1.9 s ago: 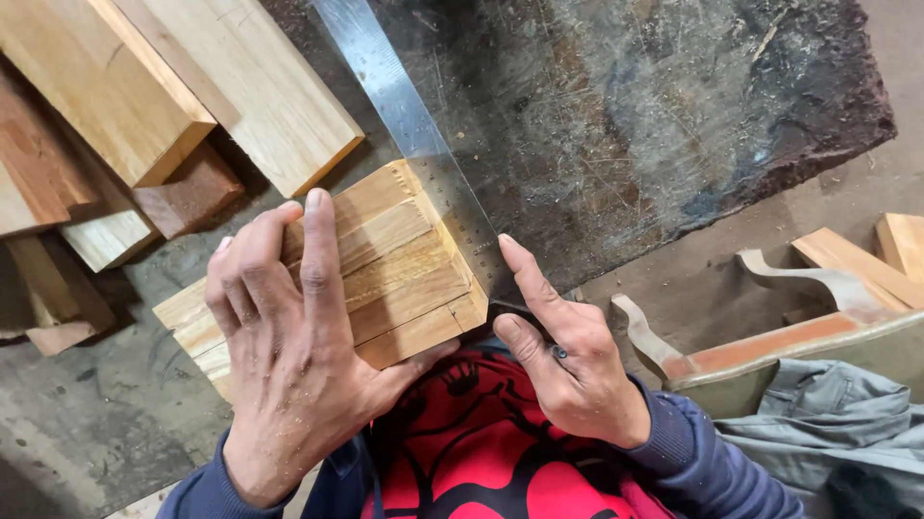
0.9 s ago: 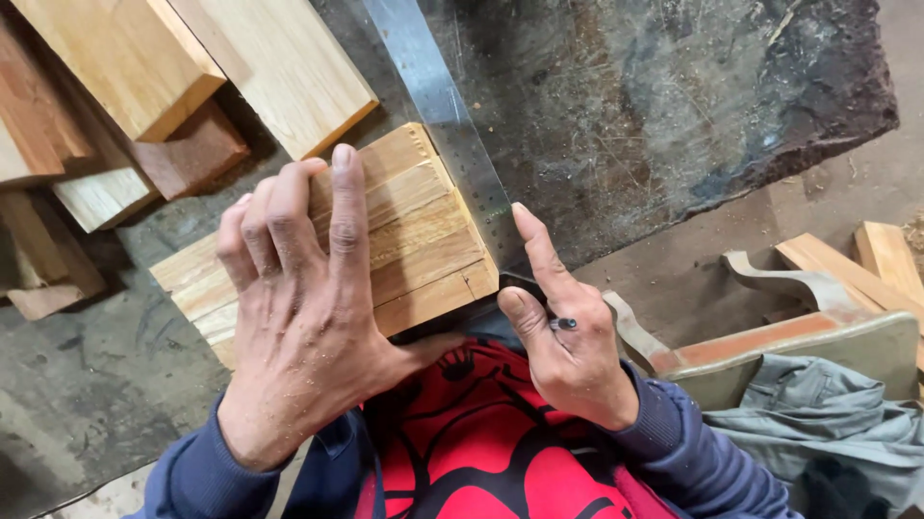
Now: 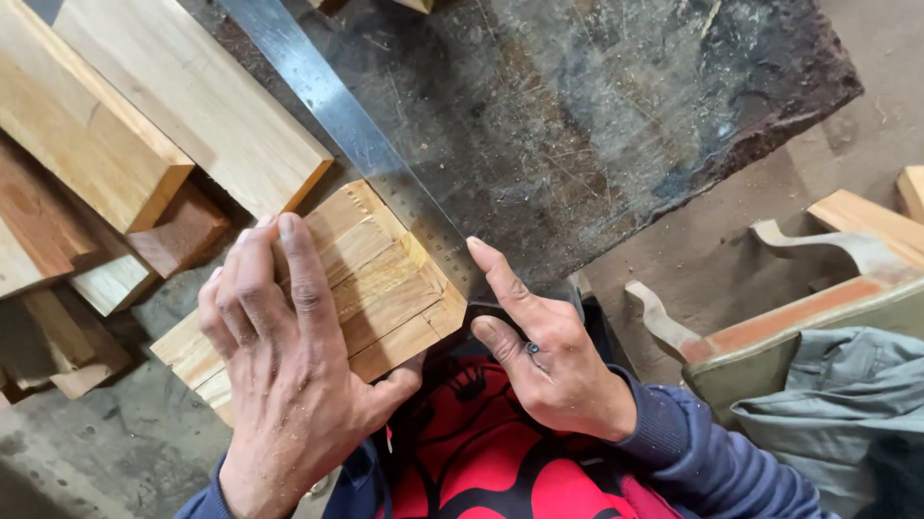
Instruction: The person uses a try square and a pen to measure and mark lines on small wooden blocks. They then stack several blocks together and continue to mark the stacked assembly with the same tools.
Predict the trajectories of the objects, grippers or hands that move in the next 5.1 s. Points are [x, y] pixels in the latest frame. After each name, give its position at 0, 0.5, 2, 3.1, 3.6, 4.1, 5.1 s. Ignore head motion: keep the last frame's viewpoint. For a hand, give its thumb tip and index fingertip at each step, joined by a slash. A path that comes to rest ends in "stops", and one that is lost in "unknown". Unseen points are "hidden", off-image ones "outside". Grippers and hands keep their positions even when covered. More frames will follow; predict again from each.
metal try square: [371, 151] [376, 148] [390, 187] [444, 167] [616, 143] [608, 135] [569, 87]
ballpoint pen: [531, 347] [532, 345] [525, 354] [570, 344] [642, 302] [634, 288] [602, 234]
left hand: [412, 358]/[292, 222] [410, 364]/[300, 224] [461, 387]/[276, 230] [439, 337]/[290, 223] [440, 345]/[296, 220] [438, 345]/[294, 221] [431, 344]/[292, 221]
right hand: [481, 328]/[480, 245] [486, 327]/[485, 246] [465, 331]/[474, 243] [522, 310]/[530, 237] [608, 238]/[665, 163] [595, 228]/[650, 154] [563, 186]/[618, 107]

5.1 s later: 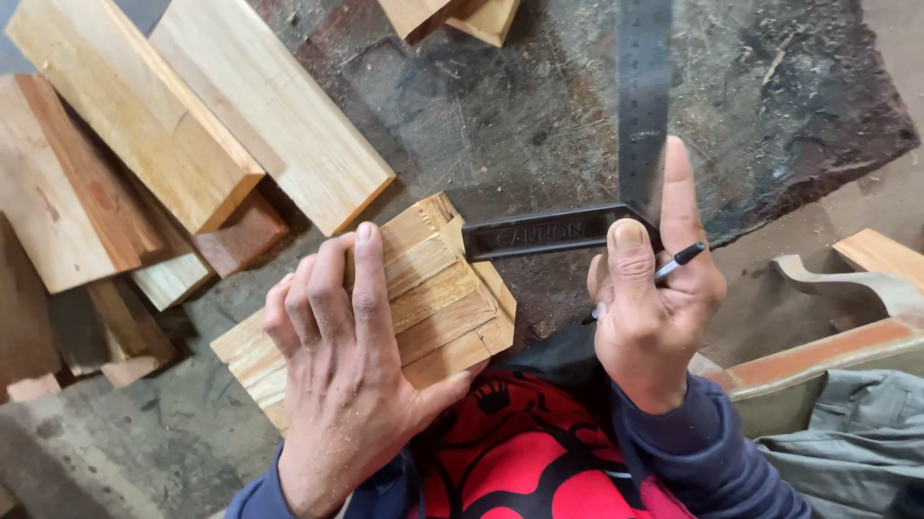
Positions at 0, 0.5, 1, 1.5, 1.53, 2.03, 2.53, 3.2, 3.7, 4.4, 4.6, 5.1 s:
metal try square: [642, 130] [609, 180] [442, 188] [454, 201] [453, 201] [457, 192] [440, 190] [443, 192] [460, 201] [435, 177] [432, 180] [438, 188]
ballpoint pen: [664, 270] [693, 377] [573, 366] [571, 364] [570, 365] [585, 382] [588, 388] [575, 372] [564, 369] stops
stack of wooden blocks: [372, 317] [369, 314] [362, 317] [355, 316] [355, 316] [361, 327] [363, 323] [366, 325] [334, 326] [367, 318] [376, 316] [376, 320]
left hand: [480, 362]/[370, 236] [500, 402]/[363, 237] [504, 409]/[384, 240] [511, 407]/[379, 241] [510, 409]/[381, 240] [127, 454]/[116, 348] [170, 459]/[206, 320] [270, 434]/[177, 320] [496, 374]/[334, 243] [502, 358]/[357, 233] [511, 369]/[363, 232] [495, 350]/[363, 240]
right hand: [630, 222]/[687, 151] [649, 332]/[675, 265] [524, 351]/[531, 272] [522, 352]/[530, 272] [521, 351]/[530, 271] [540, 354]/[548, 283] [541, 363]/[547, 293] [526, 352]/[535, 275] [517, 344]/[532, 271] [523, 354]/[530, 278] [527, 354]/[533, 279] [526, 352]/[526, 275]

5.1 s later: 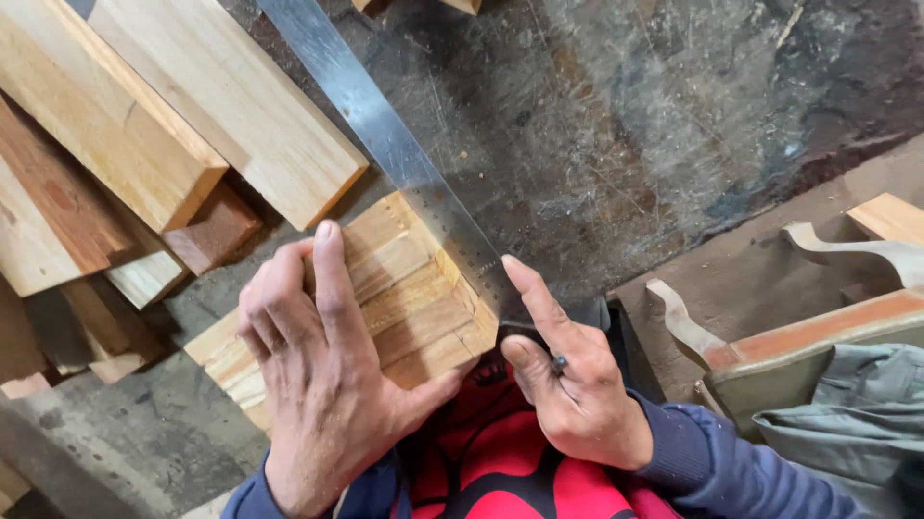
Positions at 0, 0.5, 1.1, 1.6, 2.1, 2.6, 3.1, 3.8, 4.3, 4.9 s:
metal try square: [411, 173] [410, 183] [414, 180] [417, 179] [410, 173] [410, 171] [415, 179] [446, 186] [452, 177] [425, 184]
stack of wooden blocks: [349, 320] [338, 333] [346, 314] [347, 313] [341, 317] [340, 316] [344, 314] [363, 319] [364, 323] [321, 324]
left hand: [479, 347]/[323, 238] [192, 457]/[102, 427] [270, 419]/[260, 422] [275, 420]/[267, 416] [272, 425]/[271, 412] [272, 424]/[268, 411] [273, 426]/[273, 418] [292, 422]/[271, 408] [294, 422]/[267, 407] [429, 395]/[270, 255]
right hand: [511, 350]/[512, 265] [507, 352]/[512, 265] [511, 352]/[514, 266] [513, 348]/[515, 265] [515, 349]/[515, 264] [515, 348]/[515, 265] [515, 350]/[515, 266] [505, 342]/[527, 259] [506, 338]/[534, 258] [499, 349]/[514, 261]

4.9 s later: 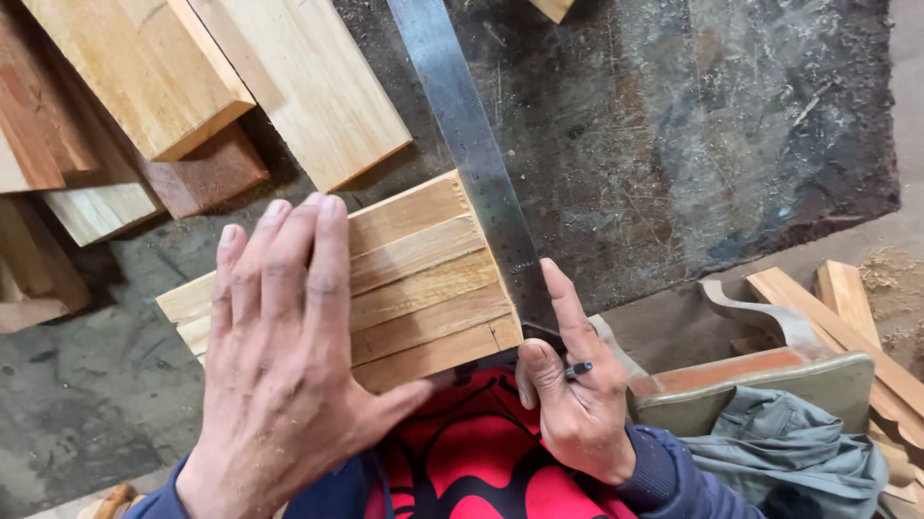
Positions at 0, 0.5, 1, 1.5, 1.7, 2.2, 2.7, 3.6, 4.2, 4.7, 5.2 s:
metal try square: [484, 173] [677, 230] [436, 311] [401, 263] [404, 255] [417, 242] [424, 238] stops
ballpoint pen: [575, 371] [683, 443] [546, 472] [540, 439] [544, 422] [546, 409] [548, 405] [545, 404] [544, 404] [546, 402] [551, 412]
left hand: [454, 384]/[333, 210] outside/[297, 398] outside/[407, 483] [453, 495]/[432, 367] [446, 452]/[452, 353] [423, 432]/[455, 340] [432, 430]/[459, 337] [443, 430]/[460, 335] [443, 423]/[461, 336] [437, 420]/[463, 334] [435, 420]/[462, 334]
right hand: [533, 346]/[553, 264] [628, 418]/[648, 382] [487, 466]/[490, 438] [465, 422]/[500, 458] [468, 413]/[499, 440] [474, 399]/[510, 431] [476, 395]/[511, 422] [476, 399]/[481, 396] [476, 400]/[476, 389] [478, 400]/[474, 386] [484, 417]/[496, 416]

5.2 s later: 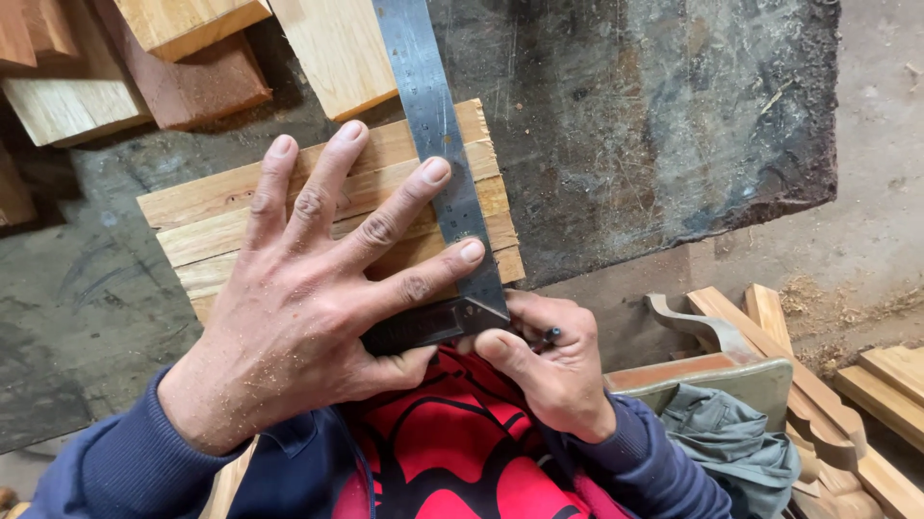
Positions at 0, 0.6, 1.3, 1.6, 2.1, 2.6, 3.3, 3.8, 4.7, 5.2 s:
metal try square: [443, 159] [434, 146] [435, 146] [440, 152] [441, 156] [436, 155] [809, 217] [694, 265] [784, 368] outside
ballpoint pen: [549, 339] [640, 160] [563, 227] [582, 293] [624, 418] [530, 336] [752, 392] [659, 419] [618, 386] [455, 409]
left hand: [434, 343]/[476, 247] [431, 359]/[469, 255] [429, 359]/[470, 254] [426, 360]/[474, 254] [429, 372]/[474, 256] [424, 358]/[473, 259] [444, 414]/[385, 177] [548, 461]/[577, 425] [621, 412]/[612, 406] [410, 466]/[424, 465]
right hand: [487, 337]/[491, 350] [651, 118]/[597, 110] [507, 191]/[507, 199] [527, 253]/[524, 260] [564, 384]/[589, 398] [469, 333]/[494, 355] [730, 371]/[695, 375] [622, 404]/[599, 388] [812, 419]/[810, 323] [896, 352]/outside

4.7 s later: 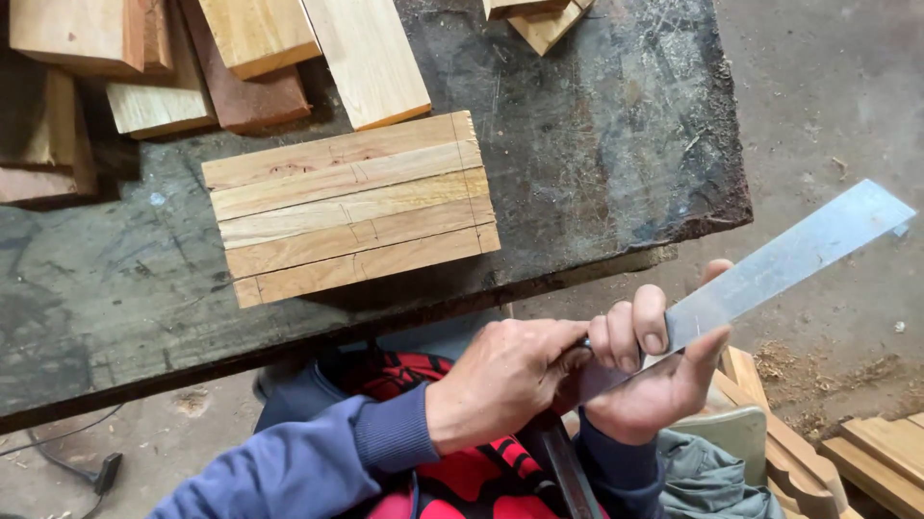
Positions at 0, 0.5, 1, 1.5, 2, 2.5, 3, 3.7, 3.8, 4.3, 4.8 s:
metal try square: [707, 307] [817, 220] [648, 154] [642, 152] [692, 82] [561, 219] [317, 215] [288, 217] [280, 218] [272, 215] [281, 212]
ballpoint pen: [585, 343] [450, 315] [211, 171] [258, 162] [358, 265] [479, 477] [316, 421] [428, 342] [428, 333] [430, 302] [438, 304]
left hand: [587, 363]/[581, 363] [413, 350]/[422, 365] [340, 203]/[337, 185] [368, 189]/[365, 182] [367, 249]/[395, 269] [463, 396]/[460, 394] [327, 384]/[322, 402] [357, 323]/[357, 308] [354, 319]/[349, 312] [345, 306]/[343, 294] [327, 299]/[354, 291]
right hand: [729, 340]/[721, 269] [775, 275]/[790, 191] [589, 204]/[561, 150] [584, 201]/[553, 155] [663, 73]/outside [584, 71]/[595, 53] [303, 456]/[274, 380] [432, 325]/[407, 296] [435, 316]/[409, 288] [428, 291]/[404, 260] [417, 294]/[408, 261]

